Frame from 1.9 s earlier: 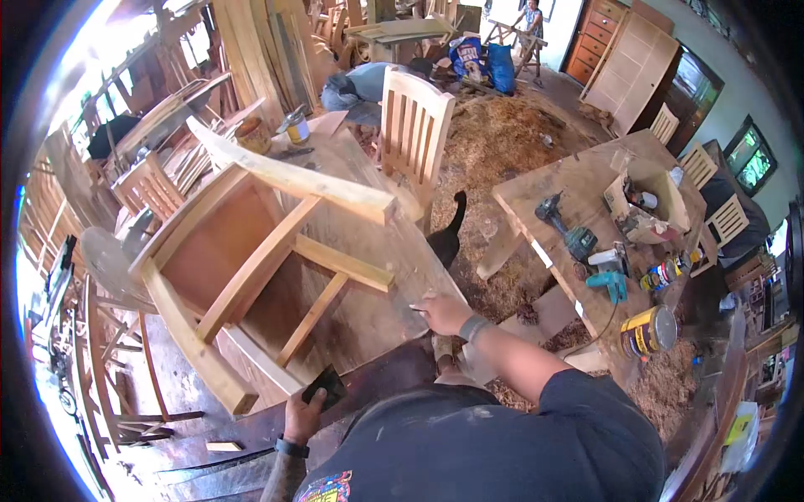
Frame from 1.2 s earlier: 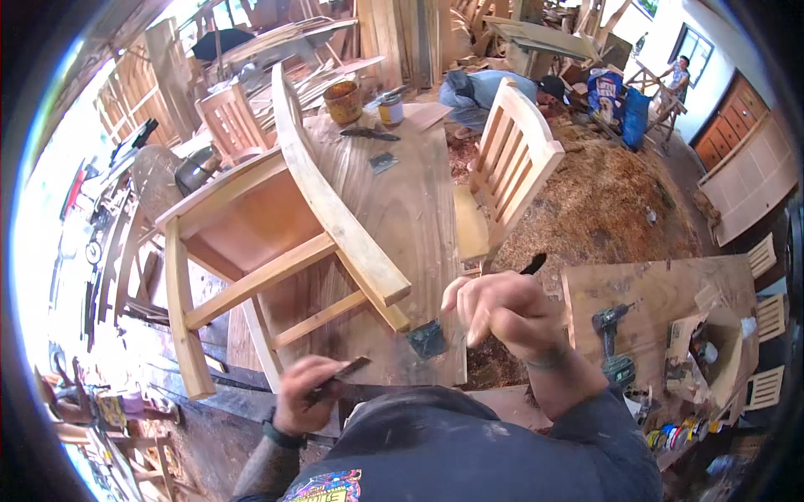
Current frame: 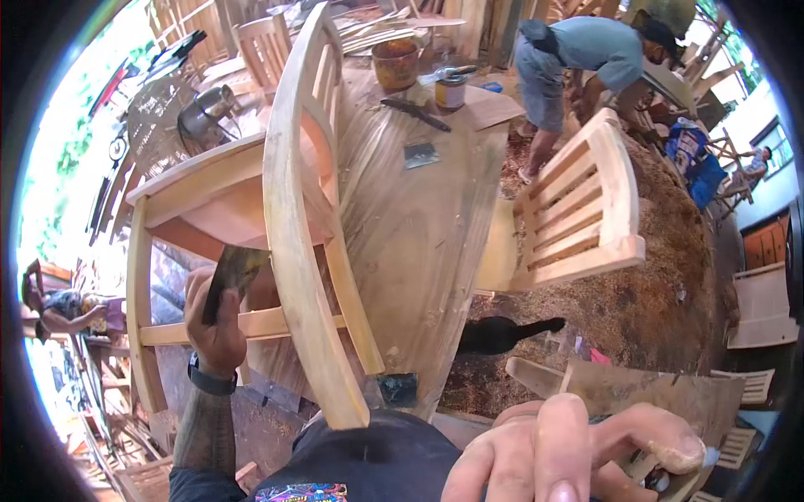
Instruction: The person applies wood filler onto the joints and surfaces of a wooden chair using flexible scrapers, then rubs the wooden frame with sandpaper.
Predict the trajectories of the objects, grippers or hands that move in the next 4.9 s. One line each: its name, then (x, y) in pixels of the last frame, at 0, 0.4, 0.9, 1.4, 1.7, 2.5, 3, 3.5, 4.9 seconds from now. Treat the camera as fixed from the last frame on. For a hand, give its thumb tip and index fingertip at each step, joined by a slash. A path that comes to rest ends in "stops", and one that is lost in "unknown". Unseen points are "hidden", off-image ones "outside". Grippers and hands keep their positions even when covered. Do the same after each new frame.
dark metal scraper with yellow filler smears: (234, 279) (246, 273) (249, 268) (257, 272) (258, 276) (251, 265) (227, 285) (272, 424) (186, 388)
dark blue-green metal scraper: (398, 389) (398, 389) (398, 389) (398, 389) (398, 389) (398, 389) (398, 389) (398, 389) (376, 402)
small yellow can with a brush on its lid: (451, 90) (451, 90) (445, 90) (440, 91) (448, 91) (436, 157) (420, 261) (410, 281) (404, 291)
left hand: (227, 290)/(230, 282) (238, 291)/(234, 274) (248, 286)/(243, 261) (261, 283)/(252, 260) (264, 286)/(255, 255) (257, 290)/(245, 256) (236, 302)/(224, 273) (277, 437)/(273, 425) (171, 384)/(193, 392)
right hand: (648, 497)/(702, 440) (462, 173)/(448, 136) (444, 98)/(456, 75) (452, 98)/(445, 75) (453, 94)/(454, 77) (447, 161)/(453, 147) (430, 279)/(441, 262) (427, 355)/(434, 339) (375, 413)/(382, 394)

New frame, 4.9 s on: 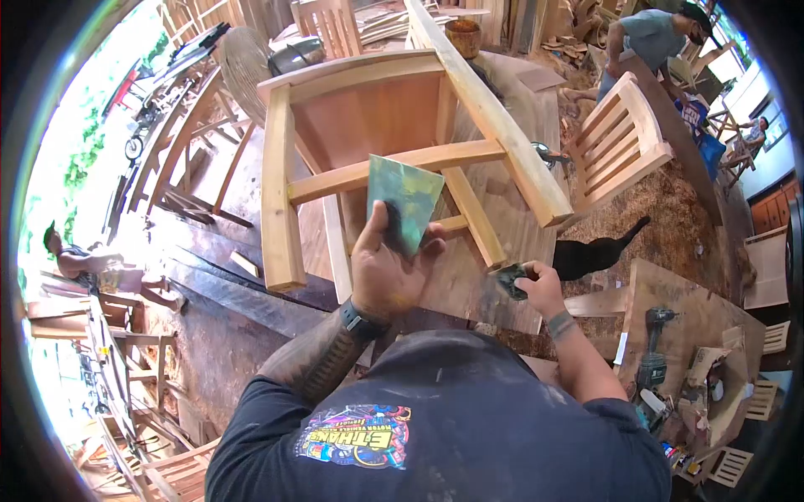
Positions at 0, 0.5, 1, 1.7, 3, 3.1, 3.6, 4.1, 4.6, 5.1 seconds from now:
dark metal scraper with yellow filler smears: (402, 201) (379, 148) (336, 141) (459, 229) (395, 137) (398, 146) (197, 253) (204, 298) (214, 292) (222, 274)
dark blue-green metal scraper: (510, 281) (450, 255) (488, 262) (514, 246) (468, 269) (477, 257) (351, 205) (323, 197) (337, 215) (304, 247)
left hand: (371, 205)/(411, 204) (328, 173)/(370, 126) (309, 168)/(352, 141) (443, 216)/(476, 215) (367, 176)/(376, 135) (371, 180)/(377, 139) (172, 285)/(174, 244) (190, 319)/(190, 292) (195, 313)/(209, 288) (197, 290)/(220, 263)
right hand: (516, 286)/(518, 268) (470, 240)/(463, 224) (507, 290)/(524, 281) (533, 276)/(534, 238) (478, 284)/(462, 256) (482, 278)/(465, 247) (346, 194)/(339, 174) (312, 187)/(315, 180) (337, 217)/(329, 195) (307, 251)/(294, 216)

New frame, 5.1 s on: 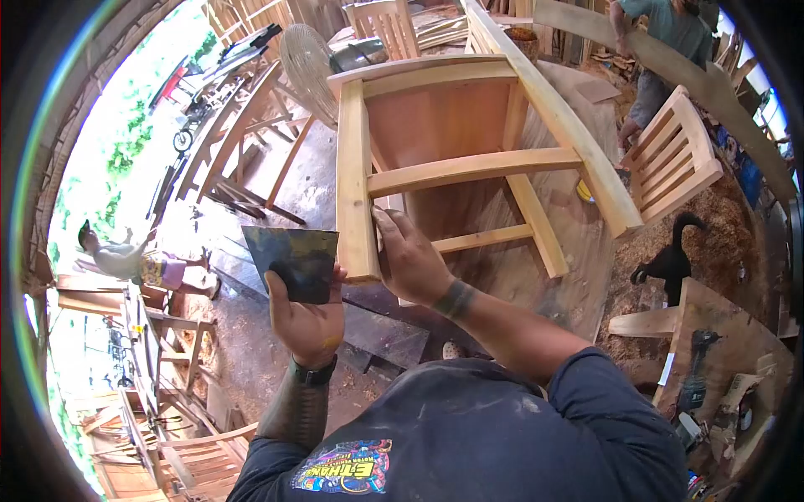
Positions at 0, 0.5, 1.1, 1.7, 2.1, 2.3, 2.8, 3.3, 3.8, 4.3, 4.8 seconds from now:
dark metal scraper with yellow filler smears: (293, 261) (313, 261) (330, 264) (438, 293) (471, 273) (472, 293) (467, 302) hidden hidden hidden hidden
dark blue-green metal scraper: (379, 242) (386, 209) (459, 259) (519, 302) (527, 298) (494, 295) (467, 306) hidden hidden hidden hidden
left hand: (263, 275)/(292, 249) (283, 280)/(298, 253) (302, 279)/(317, 256) (423, 306)/(434, 288) (467, 271)/(471, 271) (469, 301)/(471, 302) (466, 312)/(464, 323) (467, 303)/(463, 321) (470, 307)/(465, 313) (467, 297)/(466, 319) (477, 312)/(479, 309)
right hand: (383, 246)/(374, 209) (400, 227)/(390, 201) (384, 243)/(371, 208) (525, 305)/(522, 293) (528, 313)/(528, 302) (499, 308)/(497, 295) (471, 317)/(470, 302) (468, 301)/(465, 293) (474, 302)/(470, 293) (466, 292)/(464, 284) (461, 291)/(462, 287)

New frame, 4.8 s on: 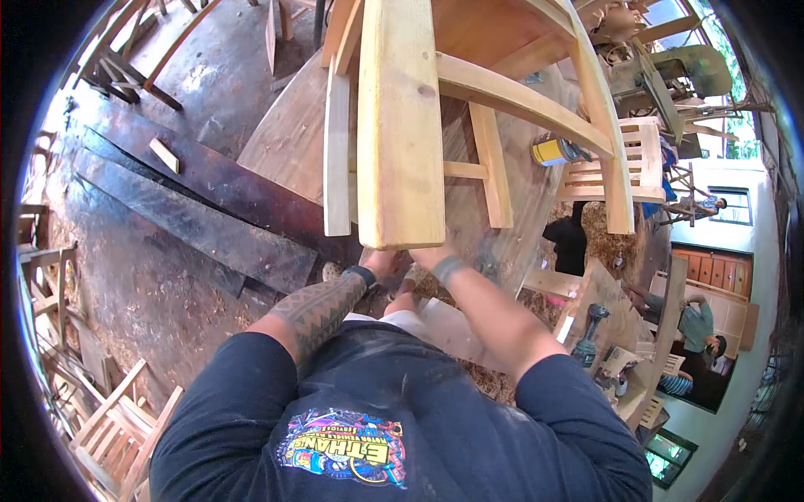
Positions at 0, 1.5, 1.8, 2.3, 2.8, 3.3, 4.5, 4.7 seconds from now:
dark metal scraper with yellow filler smears: hidden (381, 227) (383, 224) (386, 218) (375, 213) (363, 221) stops
left hand: (401, 246)/(401, 243) (403, 252)/(401, 251) (400, 247)/(398, 250) (363, 218)/(356, 226) (378, 224)/(376, 244) stops
right hand: (410, 228)/(408, 221) (387, 235)/(385, 225) (435, 241)/(426, 229) (421, 227)/(406, 216) (415, 225)/(407, 217) (386, 210)/(384, 207) (388, 225)/(385, 217) (378, 212)/(376, 199)

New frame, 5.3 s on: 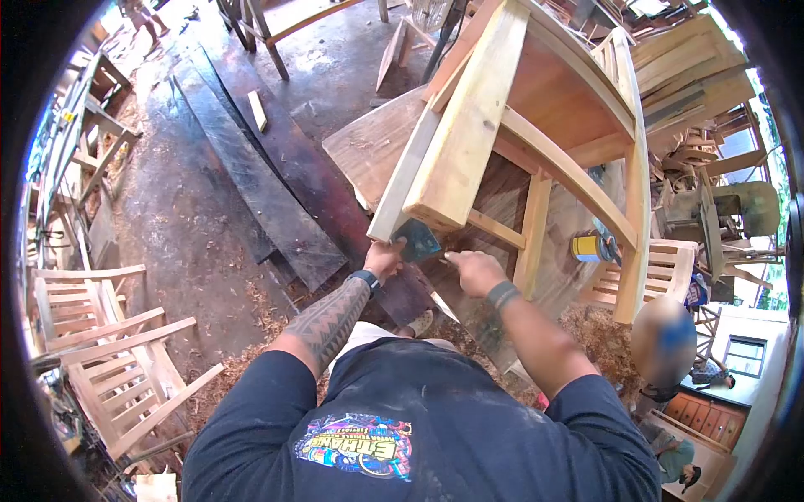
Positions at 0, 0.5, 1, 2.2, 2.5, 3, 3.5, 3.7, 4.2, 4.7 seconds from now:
dark metal scraper with yellow filler smears: (417, 240) (402, 242) (408, 239) (412, 238) (409, 238) (407, 237) (396, 278) (389, 279) (447, 266) (445, 262)
dark blue-green metal scraper: (446, 259) (420, 256) (423, 253) (422, 235) (415, 242) (425, 247) (435, 252) (439, 253) (446, 251) (446, 251)
left hand: (404, 240)/(400, 247) (409, 254)/(408, 255) (414, 251)/(401, 258) (414, 253)/(402, 256) (415, 253)/(404, 256) (412, 256)/(406, 253) (393, 293)/(393, 296) (386, 297)/(375, 296) (447, 302)/(445, 285) (444, 321)/(451, 289)
right hand: (461, 267)/(450, 260) (430, 261)/(424, 249) (432, 254)/(431, 248) (430, 240)/(421, 231) (427, 251)/(419, 239) (416, 250)/(416, 247) (438, 272)/(435, 246) (447, 283)/(446, 255) (441, 316)/(449, 260) (464, 263)/(460, 255)

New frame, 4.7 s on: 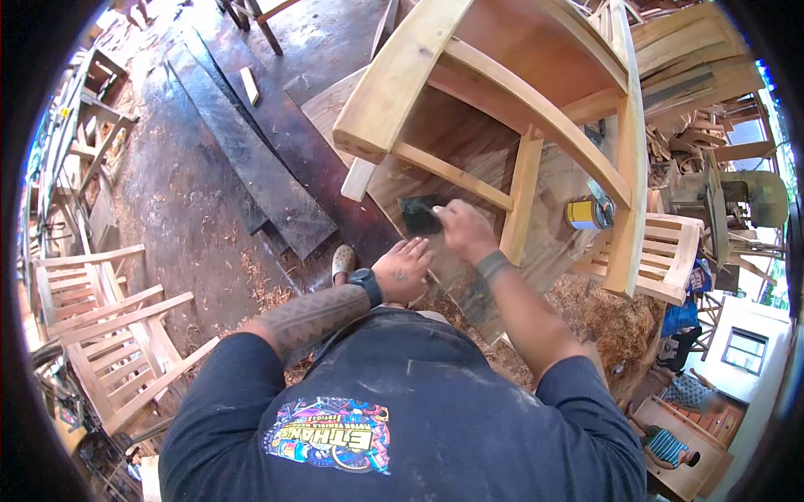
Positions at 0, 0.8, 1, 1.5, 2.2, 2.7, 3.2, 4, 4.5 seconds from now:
dark metal scraper with yellow filler smears: (422, 221) (407, 212) (405, 209) (411, 216) (412, 220) (413, 222) (413, 208) (409, 207) (453, 223)
dark blue-green metal scraper: (412, 206) (412, 204) (412, 204) (412, 203) (411, 205) (411, 207) (407, 222) (413, 216) (416, 213)
left hand: (423, 284)/(429, 251) (423, 278)/(422, 257) (421, 280)/(419, 259) (418, 278)/(420, 257) (420, 277)/(421, 265) (417, 275)/(421, 252) stops
right hand: (442, 222)/(438, 214) (415, 223)/(407, 209) (413, 220)/(406, 207) (418, 227)/(414, 217) (408, 220)/(410, 208) (427, 229)/(417, 216) (427, 211)/(415, 199) (418, 224)/(413, 216) (461, 231)/(454, 220)

